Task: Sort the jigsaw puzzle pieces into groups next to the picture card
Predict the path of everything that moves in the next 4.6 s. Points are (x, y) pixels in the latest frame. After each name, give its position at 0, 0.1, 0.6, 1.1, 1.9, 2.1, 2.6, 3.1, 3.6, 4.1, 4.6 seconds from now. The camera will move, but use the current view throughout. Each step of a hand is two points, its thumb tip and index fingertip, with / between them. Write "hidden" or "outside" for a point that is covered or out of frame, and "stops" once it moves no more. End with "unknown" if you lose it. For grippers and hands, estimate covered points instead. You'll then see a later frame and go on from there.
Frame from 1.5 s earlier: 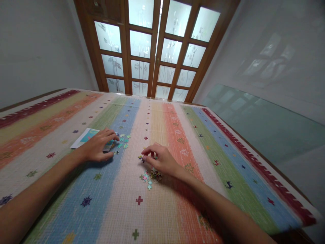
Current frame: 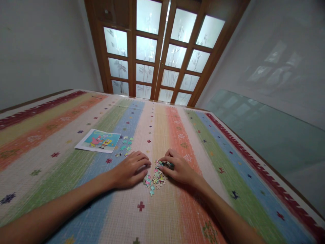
pale green jigsaw piece: (159, 163) (159, 163) (156, 165) (138, 138) stops
left hand: (147, 172)/(152, 169) (149, 169)/(153, 167) (151, 166)/(150, 169) (136, 136)/(134, 138) (137, 137)/(136, 138) (137, 137)/(136, 138) (155, 163)/(155, 163) (154, 164)/(155, 165) (150, 163)/(154, 168) (153, 165)/(155, 166) (158, 166)/(161, 164)
right hand: (160, 167)/(158, 165) (161, 166)/(159, 166) (158, 169)/(156, 168) (168, 160)/(165, 162) (165, 163)/(161, 163) (162, 167)/(157, 163) (164, 166)/(161, 165) (170, 166)/(164, 164) (172, 168)/(166, 167) (169, 169)/(164, 169) (166, 167)/(167, 168)

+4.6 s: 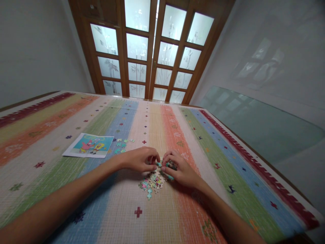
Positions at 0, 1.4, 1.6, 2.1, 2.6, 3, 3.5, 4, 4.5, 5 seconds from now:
light turquoise jigsaw piece: (159, 165) (137, 140) stops
mint green jigsaw piece: hidden hidden (162, 159) (161, 159) (162, 160) (159, 160) (152, 152) (130, 146) stops
mint green jigsaw piece: hidden hidden hidden hidden hidden hidden hidden hidden (160, 158) (153, 153)
left hand: (155, 168)/(158, 166) (137, 140)/(136, 141) (137, 138)/(138, 139) (160, 162)/(161, 161) (161, 160)/(162, 163) (156, 160)/(156, 162) (149, 150)/(148, 153) (128, 145)/(127, 149) (128, 148)/(127, 152) (124, 139)/(125, 143)
right hand: (163, 168)/(163, 169) (166, 160)/(164, 159) (164, 162)/(163, 161) (164, 163)/(166, 162) (166, 160)/(166, 163) (164, 161)/(163, 162) (163, 160)/(161, 160) (163, 161)/(160, 160) (162, 159)/(161, 158) (154, 154)/(154, 157)

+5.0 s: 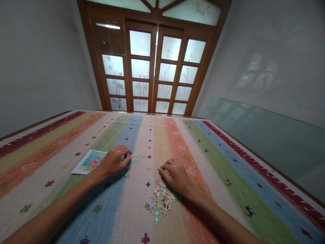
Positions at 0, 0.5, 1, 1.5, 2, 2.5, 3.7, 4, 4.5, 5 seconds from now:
mint green jigsaw piece: (159, 169) (144, 162) stops
left hand: (130, 155)/(131, 158) (128, 154)/(129, 157) (136, 161)/(139, 164) (157, 205)/(165, 189) (156, 200)/(165, 194) (157, 197)/(164, 195) (156, 194)/(163, 184) (158, 197)/(164, 186) (159, 198)/(165, 188) (160, 198)/(166, 191)
right hand: (160, 170)/(160, 173) (146, 166)/(144, 163) (155, 161)/(152, 160) (178, 178)/(177, 181) (176, 179)/(176, 182) (178, 183)/(176, 183) (185, 177)/(180, 175) (182, 180)/(176, 178) (182, 184)/(179, 182) (184, 181)/(185, 184)

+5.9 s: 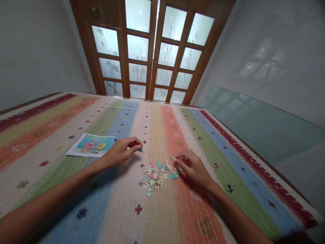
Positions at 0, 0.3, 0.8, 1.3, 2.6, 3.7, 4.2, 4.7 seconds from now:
turquoise jigsaw piece: (141, 150) (130, 149) (130, 151) stops
pale green jigsaw piece: (173, 159) (174, 159) (174, 159) (173, 160) (140, 147) (138, 151) (138, 151) hidden
left hand: (141, 147)/(141, 150) (131, 145)/(130, 148) (132, 148)/(131, 151) (132, 146)/(132, 147) (138, 147)/(139, 151) (138, 150)/(137, 153) (136, 151)/(138, 153) (140, 147)/(143, 149)
right hand: (177, 160)/(177, 162) (179, 159)/(177, 162) (178, 160)/(175, 161) (176, 161)/(175, 163) (175, 159)/(172, 160) (162, 167)/(160, 166) (164, 167)/(161, 168) (165, 169)/(166, 170)

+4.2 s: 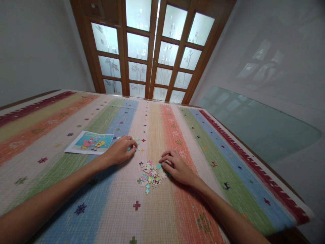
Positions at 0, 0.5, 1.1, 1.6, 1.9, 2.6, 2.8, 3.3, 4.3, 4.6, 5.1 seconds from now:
teal jigsaw piece: (159, 166) (160, 166) (146, 162) (129, 155) (130, 156) (130, 156) hidden hidden (129, 156) stops
turquoise jigsaw piece: hidden hidden hidden hidden hidden hidden hidden hidden (154, 167) (157, 169) (146, 162)
left hand: (135, 148)/(136, 151) (139, 144)/(142, 146) (145, 159)/(143, 163) (127, 152)/(126, 156) (127, 152)/(126, 156) (128, 153)/(128, 156) (137, 156)/(139, 159) (148, 172)/(152, 173) (151, 172)/(154, 173) (157, 174)/(159, 172) (146, 162)/(142, 168)
right hand: (163, 164)/(160, 166) (163, 167)/(164, 167) (164, 164)/(164, 163) (181, 153)/(179, 154) (180, 155)/(178, 156) (175, 161)/(175, 162) (173, 158)/(171, 156) (171, 162)/(172, 164) (174, 166)/(176, 167) (166, 173)/(168, 173) (169, 167)/(167, 166)

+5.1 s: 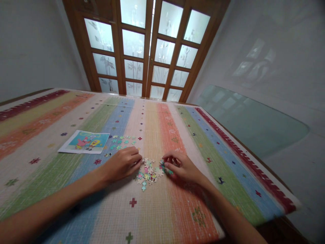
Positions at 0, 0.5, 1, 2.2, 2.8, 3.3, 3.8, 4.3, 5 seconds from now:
turquoise jigsaw piece: (142, 159) (135, 155) (135, 156) hidden (133, 152) stops
cream-backed jigsaw piece: hidden hidden hidden (159, 175) (159, 176) (172, 159) (174, 161) stops
left hand: (142, 160)/(138, 166) (132, 156)/(128, 163) (133, 159)/(129, 162) (144, 167)/(144, 167) (136, 169)/(140, 175) (103, 158)/(103, 162) (105, 160)/(110, 157) (106, 160)/(110, 159) (107, 161)/(110, 161)
right hand: (165, 164)/(163, 163) (167, 174)/(168, 172) (170, 173)/(168, 170) (160, 182)/(160, 174) (161, 180)/(160, 176) (173, 159)/(173, 161) (176, 158)/(176, 160) (177, 167)/(172, 166) (176, 163)/(173, 164)

